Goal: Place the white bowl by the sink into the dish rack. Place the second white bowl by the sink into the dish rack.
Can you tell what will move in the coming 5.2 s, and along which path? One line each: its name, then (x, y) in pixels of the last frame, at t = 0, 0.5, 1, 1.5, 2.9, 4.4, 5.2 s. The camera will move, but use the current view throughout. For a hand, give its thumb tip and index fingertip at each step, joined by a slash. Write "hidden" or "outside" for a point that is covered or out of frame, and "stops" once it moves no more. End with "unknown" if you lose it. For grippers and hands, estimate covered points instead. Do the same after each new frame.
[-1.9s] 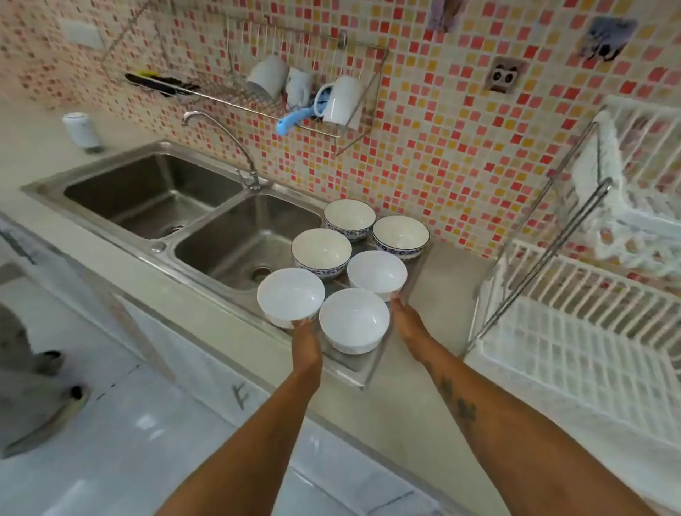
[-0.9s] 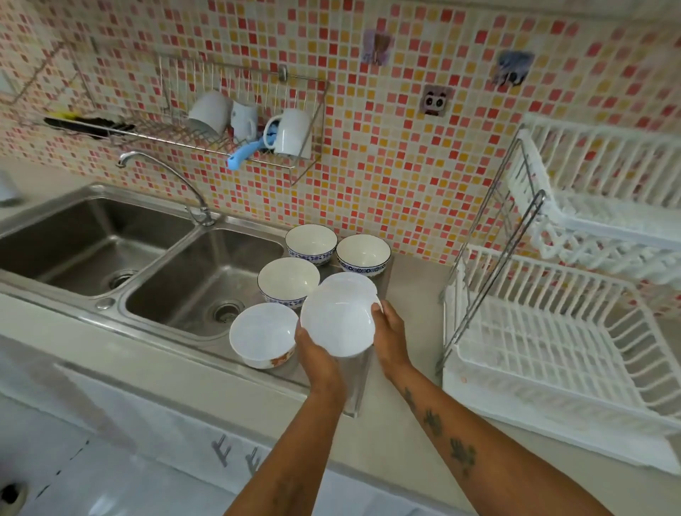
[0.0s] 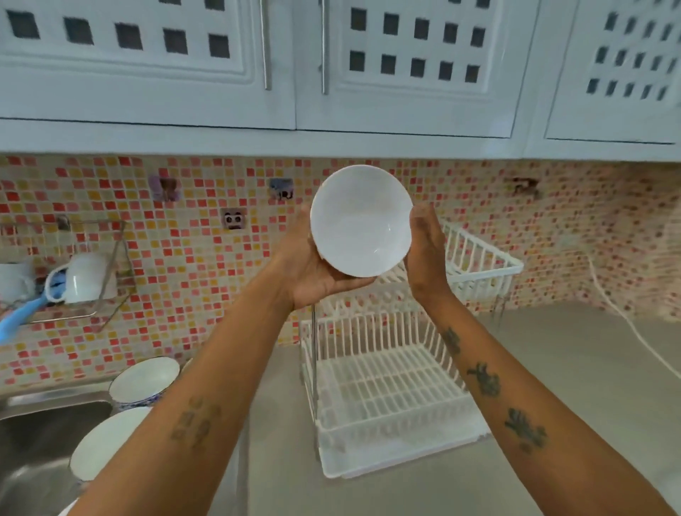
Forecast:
white bowl with cartoon print: (362, 220) (450, 232) (457, 259) (454, 265) hidden hidden (432, 260)
white bowl with cartoon print: (68, 509) (68, 509) (68, 509) (68, 509) (68, 509) (225, 271) (393, 204)
left hand: (322, 204)/(356, 219) (452, 223)/(433, 215) (462, 266)/(443, 244) (449, 279)/(441, 252) outside/(2, 459) (199, 249)/(212, 257) (383, 179)/(394, 198)
right hand: (413, 213)/(395, 222) (465, 206)/(454, 222) (461, 234)/(458, 246) (465, 253)/(464, 259) (122, 420)/(118, 444) (270, 245)/(260, 243) (435, 178)/(419, 178)

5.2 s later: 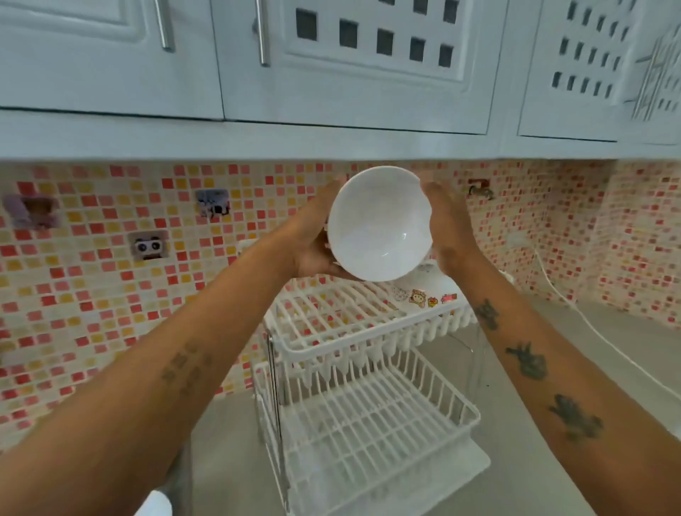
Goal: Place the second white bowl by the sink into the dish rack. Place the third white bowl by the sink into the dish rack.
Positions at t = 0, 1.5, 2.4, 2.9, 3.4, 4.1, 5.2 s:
white bowl with cartoon print: (380, 223) (439, 275) (433, 280) stops
white bowl with cartoon print: (155, 504) (155, 504) (155, 504) (155, 504) (155, 504) outside (252, 229)
left hand: (355, 187)/(367, 211) (446, 301)/(422, 265) (153, 249)/(172, 257) outside outside outside unknown
right hand: (421, 184)/(400, 185) (445, 254)/(439, 253) (238, 211)/(218, 212) (60, 402)/(65, 411) (123, 486)/(125, 480) (150, 497)/(153, 500) (293, 193)/(289, 173)

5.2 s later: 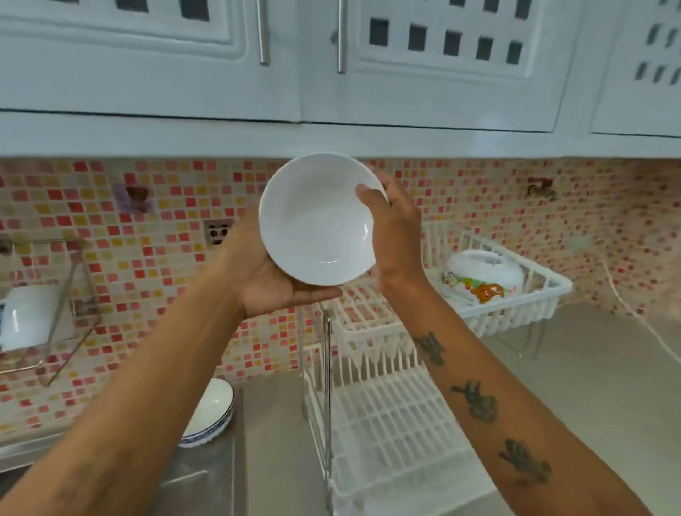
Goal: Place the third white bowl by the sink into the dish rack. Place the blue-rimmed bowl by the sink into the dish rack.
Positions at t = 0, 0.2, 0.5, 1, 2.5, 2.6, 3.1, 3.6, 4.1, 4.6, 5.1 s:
white bowl with cartoon print: (322, 219) (419, 207) (479, 205) (492, 250) (496, 271) (491, 268) stops
blue-rimmed patterned bowl: outside outside outside outside outside outside outside outside outside outside (138, 382)
right hand: (359, 188)/(356, 170) (459, 178)/(449, 171) (535, 185)/(505, 198) (508, 222)/(509, 248) (508, 241)/(507, 262) (508, 228)/(506, 235) (246, 211)/(239, 230) (91, 398)/(93, 423) (126, 457)/(114, 476) (126, 468)/(115, 487) (176, 336)/(161, 343)

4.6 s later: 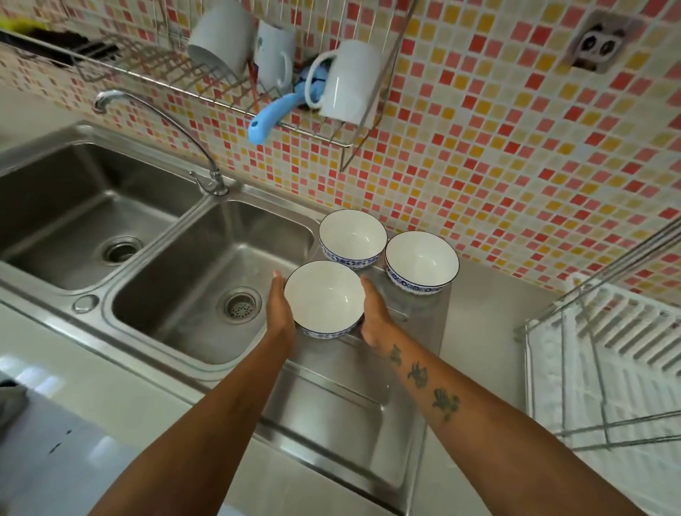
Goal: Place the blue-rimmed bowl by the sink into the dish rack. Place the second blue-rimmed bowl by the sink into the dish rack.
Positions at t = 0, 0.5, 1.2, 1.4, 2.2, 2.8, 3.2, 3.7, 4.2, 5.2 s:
blue-rimmed patterned bowl: (325, 299) (423, 219) outside outside outside outside outside stops
left hand: (279, 272)/(306, 277) (344, 185)/(389, 184) unknown
right hand: (359, 277)/(343, 283) (514, 193)/(468, 188) unknown

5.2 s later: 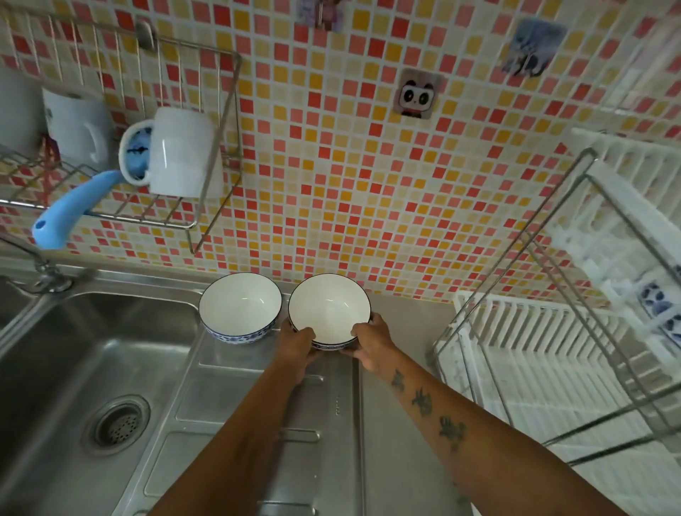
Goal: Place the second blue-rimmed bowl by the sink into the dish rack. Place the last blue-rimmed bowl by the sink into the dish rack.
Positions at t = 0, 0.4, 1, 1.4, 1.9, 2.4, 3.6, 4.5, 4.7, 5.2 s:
blue-rimmed patterned bowl: (330, 311) (349, 270) hidden hidden outside outside outside outside stops
left hand: (314, 336)/(300, 310) (281, 236)/(323, 247) outside unknown
right hand: (348, 334)/(356, 312) (367, 287)/(382, 244) outside unknown

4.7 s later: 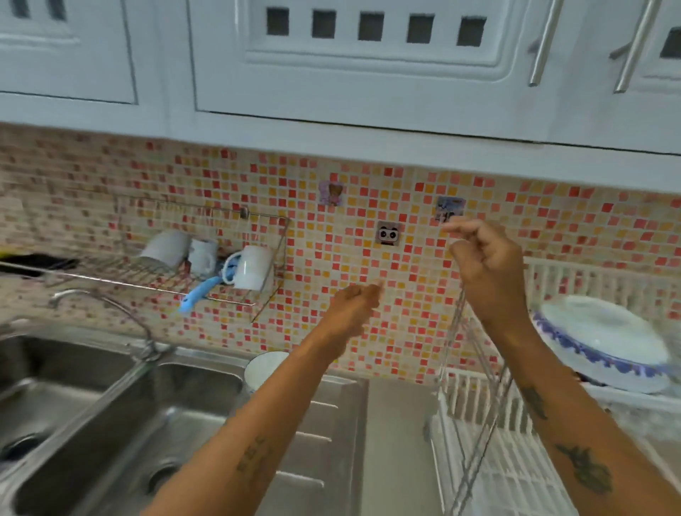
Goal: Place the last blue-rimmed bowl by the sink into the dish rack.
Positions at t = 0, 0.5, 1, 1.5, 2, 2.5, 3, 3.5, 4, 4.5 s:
blue-rimmed patterned bowl: (264, 371) (264, 371) (270, 374) (275, 377) (278, 370) (296, 352) (459, 295) outside (667, 270) (620, 305)
left hand: (378, 282)/(379, 295) (231, 340)/(235, 355) (240, 362)/(242, 371) (256, 380)/(251, 370) (259, 375)/(253, 361) (270, 361)/(263, 349) (437, 273)/(478, 294) (657, 224)/(646, 273) outside/(604, 243) (639, 343)/(580, 263)
right hand: (452, 238)/(441, 226) (299, 334)/(303, 342) (287, 365)/(300, 371) (284, 387)/(295, 380) (291, 386)/(298, 372) (319, 371)/(322, 349) (543, 324)/(531, 262) outside outside outside/(648, 297)

